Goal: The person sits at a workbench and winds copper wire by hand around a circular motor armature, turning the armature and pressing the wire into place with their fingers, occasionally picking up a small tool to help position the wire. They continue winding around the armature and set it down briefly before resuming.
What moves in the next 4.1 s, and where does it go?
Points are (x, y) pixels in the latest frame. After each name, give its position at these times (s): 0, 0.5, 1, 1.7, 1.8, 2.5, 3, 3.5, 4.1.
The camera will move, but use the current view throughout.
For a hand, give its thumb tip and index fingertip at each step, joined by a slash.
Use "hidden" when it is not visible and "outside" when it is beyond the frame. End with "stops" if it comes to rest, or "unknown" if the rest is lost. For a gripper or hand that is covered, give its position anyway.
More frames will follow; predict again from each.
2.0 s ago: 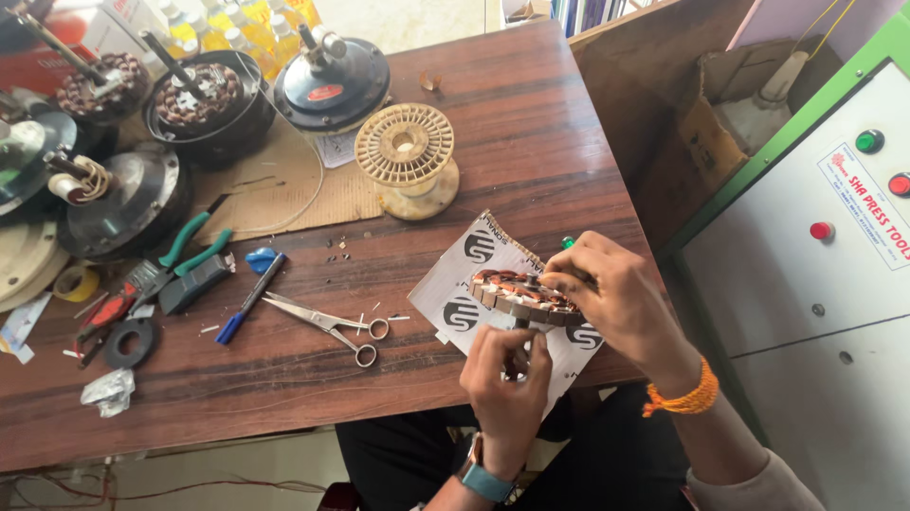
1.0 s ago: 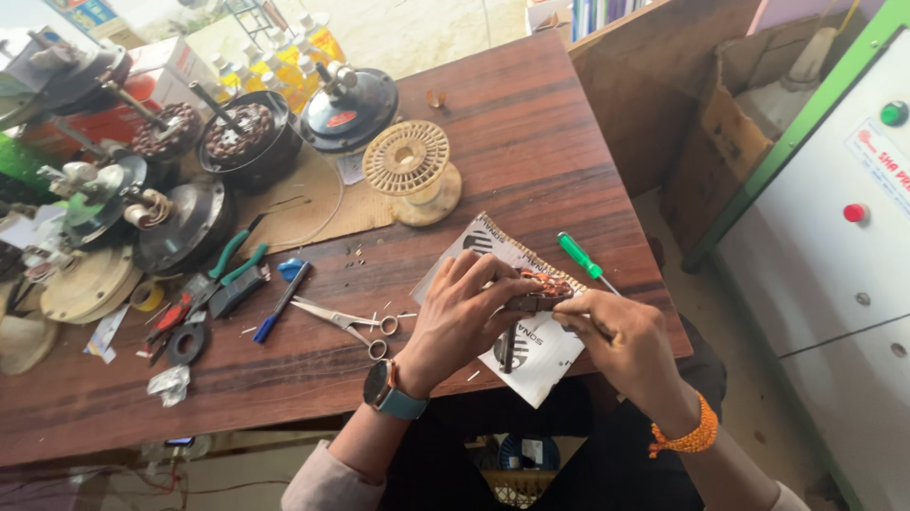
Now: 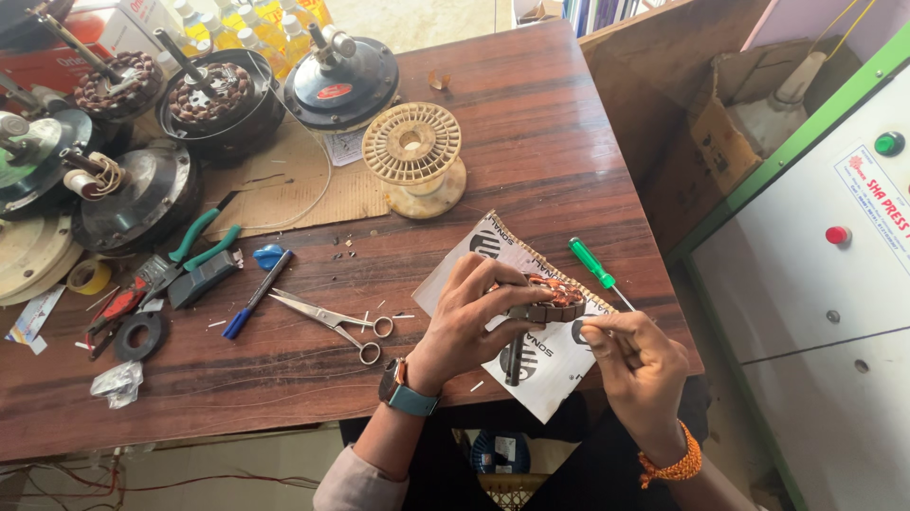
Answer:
copper-wound motor armature: (536, 299) (539, 297) (530, 290) (540, 296) (540, 294) (545, 286) (578, 300) (542, 284) (545, 289)
thin copper wire: (582, 326) (588, 299) (579, 310) (572, 324) (556, 326) (589, 319) (602, 334) (583, 320) (557, 336)
left hand: (537, 332)/(547, 293) (542, 342)/(546, 291) (531, 344)/(536, 284) (537, 344)/(563, 312) (539, 340)/(564, 314) (566, 326)/(583, 294) (563, 327)/(563, 319) (540, 313)/(527, 316) (543, 313)/(525, 317)
right hand: (587, 332)/(592, 323) (594, 300)/(598, 297) (581, 312)/(590, 309) (576, 331)/(582, 323) (559, 335)/(564, 330) (594, 335)/(591, 319) (603, 332)/(609, 329) (586, 325)/(593, 322) (566, 343)/(560, 331)

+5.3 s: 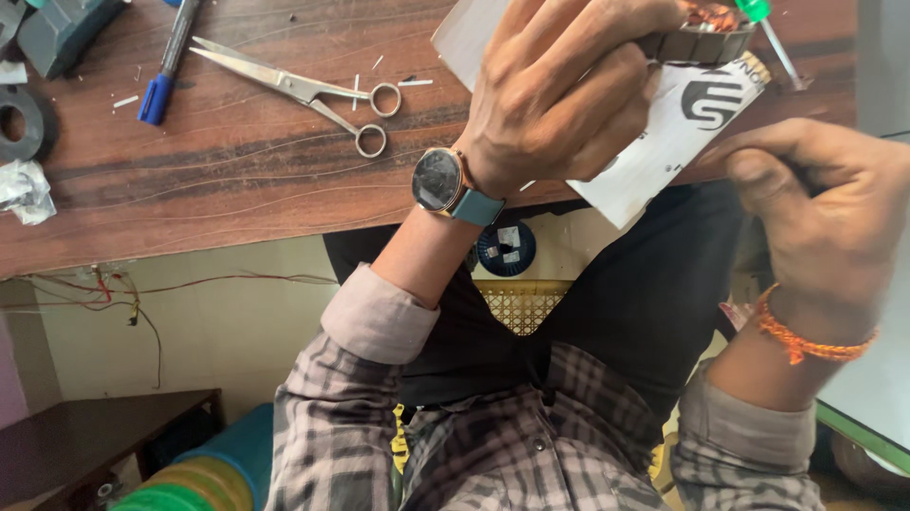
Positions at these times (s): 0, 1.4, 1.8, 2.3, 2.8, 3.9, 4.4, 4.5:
copper-wound motor armature: (680, 34) (647, 40) (643, 37) (637, 32) (634, 36) (636, 48) (636, 39) (633, 40)
thin copper wire: (711, 159) (638, 132) (641, 124) outside (699, 1) (649, 118) (678, 79) (673, 36)
left hand: (617, 79)/(625, 69) (625, 92)/(608, 90) (620, 80)/(595, 94) (618, 83)/(606, 80) (665, 84)/(682, 21) (633, 109)/(663, 108) (630, 96)/(598, 101) (624, 78)/(597, 88)
right hand: (728, 153)/(721, 154) (666, 154)/(665, 99) (662, 130)/(646, 119) outside (707, 7)/outside (656, 126)/(661, 119) (689, 82)/(699, 70) (690, 33)/(698, 28)

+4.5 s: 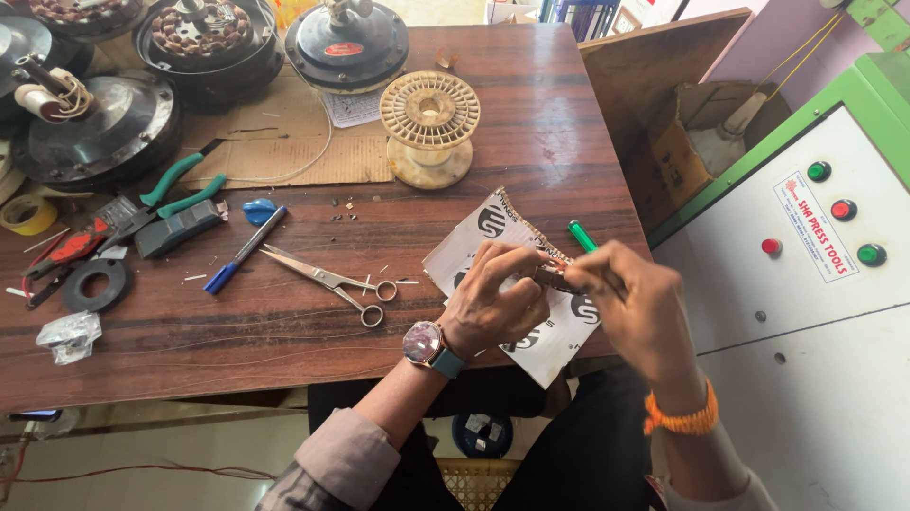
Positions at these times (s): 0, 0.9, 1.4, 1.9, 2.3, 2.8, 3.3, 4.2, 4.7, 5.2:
copper-wound motor armature: (543, 271) (543, 271) (544, 276) (546, 277) (550, 274) (537, 272) (537, 245) (530, 243) (534, 245) (543, 244)
thin copper wire: (564, 271) (564, 305) (564, 333) (552, 268) (561, 248) (570, 302) (560, 267) (553, 294) (572, 288) (558, 218)
left hand: (541, 292)/(524, 297) (564, 304)/(560, 267) (549, 307)/(568, 307) (539, 294)/(525, 300) (559, 302)/(559, 284) (570, 309)/(561, 276) (564, 275)/(560, 239) (535, 286)/(542, 294) (542, 277)/(531, 275) (549, 266)/(536, 264)
right hand: (573, 271)/(578, 268) (575, 313)/(570, 302) (572, 336)/(572, 328) (557, 267)/(565, 263) (561, 246)/(568, 244) (577, 303)/(580, 297) (563, 268)/(567, 262) (548, 297)/(556, 296) (573, 288)/(579, 282) (563, 217)/(565, 226)

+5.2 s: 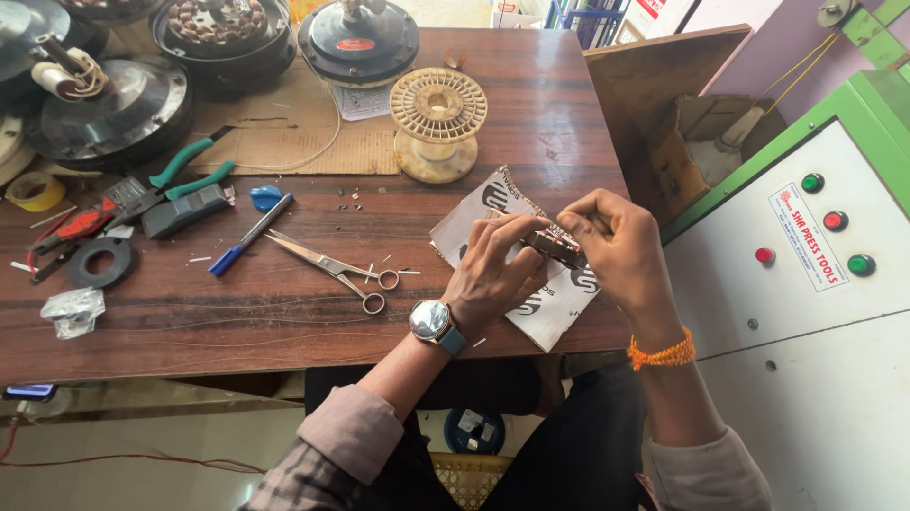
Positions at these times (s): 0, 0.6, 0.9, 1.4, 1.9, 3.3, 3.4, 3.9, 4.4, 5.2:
thin copper wire: (559, 217) (603, 252) (567, 280) (571, 299) (554, 296) (570, 213) (573, 215) (594, 271) (526, 306) (561, 262)
left hand: (548, 264)/(536, 261) (544, 269)/(565, 238) (537, 272)/(559, 242) (545, 299)/(587, 299) (522, 299)/(561, 280) (540, 257)/(524, 258) (547, 271)/(552, 247) (542, 286)/(555, 257) (526, 294)/(557, 290) (532, 281)/(516, 276)
right hand: (563, 216)/(565, 225) (609, 254)/(607, 253) (574, 284)/(572, 277) (564, 301)/(562, 301) (547, 301)/(548, 292) (573, 212)/(572, 214) (575, 212)/(574, 215) (596, 272)/(597, 268) (520, 307)/(527, 298) (562, 265)/(573, 262)

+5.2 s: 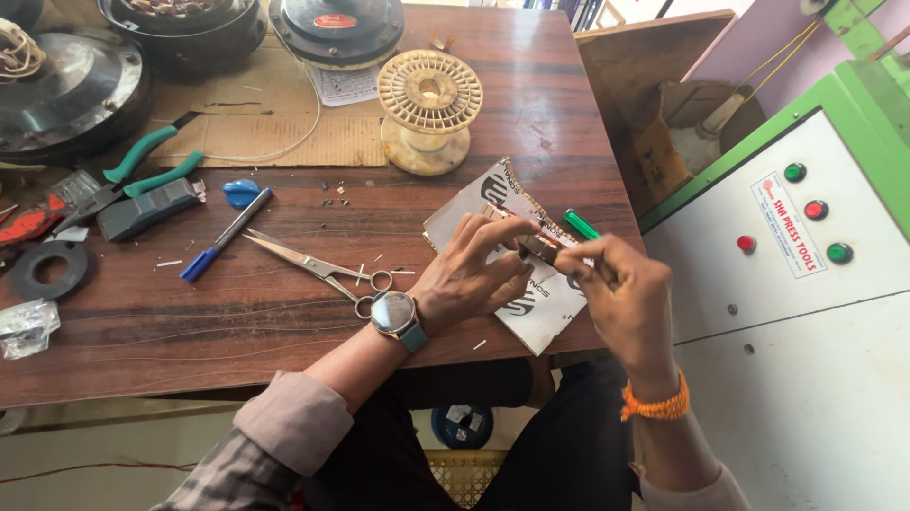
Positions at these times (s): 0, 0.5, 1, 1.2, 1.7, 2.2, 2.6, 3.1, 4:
thin copper wire: (557, 257) (545, 229) (548, 236) (568, 267) (569, 270) (548, 285) (543, 283) (531, 289) (547, 349)
left hand: (528, 276)/(512, 272) (526, 259)/(506, 258) (523, 290)/(543, 246) (530, 274)/(545, 243) (518, 266)/(528, 237) (503, 277)/(540, 250) (498, 274)/(527, 242) (493, 277)/(524, 244) (507, 276)/(495, 274)
right hand: (559, 260)/(569, 256) (551, 230)/(553, 231) (553, 231)/(552, 230) (571, 268)/(572, 269) (574, 265)/(573, 273) (555, 286)/(557, 283) (544, 284)/(548, 279) (531, 292)/(535, 284) (562, 351)/(556, 349)

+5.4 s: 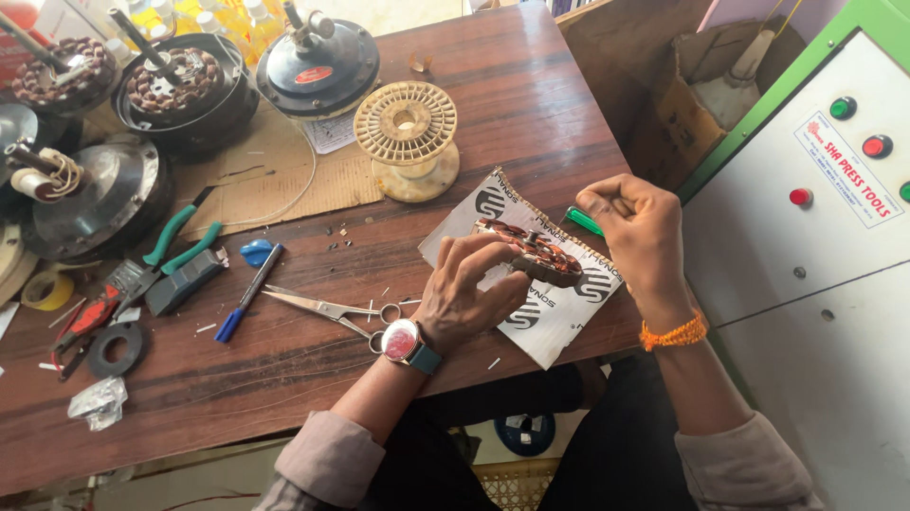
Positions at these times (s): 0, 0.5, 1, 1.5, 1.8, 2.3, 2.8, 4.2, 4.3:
thin copper wire: (579, 197) (620, 272) (527, 325) (514, 338) (551, 296) (531, 238) (599, 257) (539, 246) (537, 244)
left hand: (526, 283)/(526, 276) (535, 292)/(537, 257) (538, 289)/(534, 252) (514, 316)/(530, 312) (529, 305)/(517, 298) (525, 279)/(512, 280) (550, 306)/(555, 260) (521, 276)/(512, 273) (523, 276)/(515, 272)
right hand: (582, 194)/(583, 196) (625, 271)/(621, 265) (535, 332)/(530, 322) (521, 344)/(521, 334) (557, 300)/(557, 288) (537, 237)/(541, 236) (606, 261)/(607, 256) (545, 242)/(546, 236) (545, 238)/(546, 234)

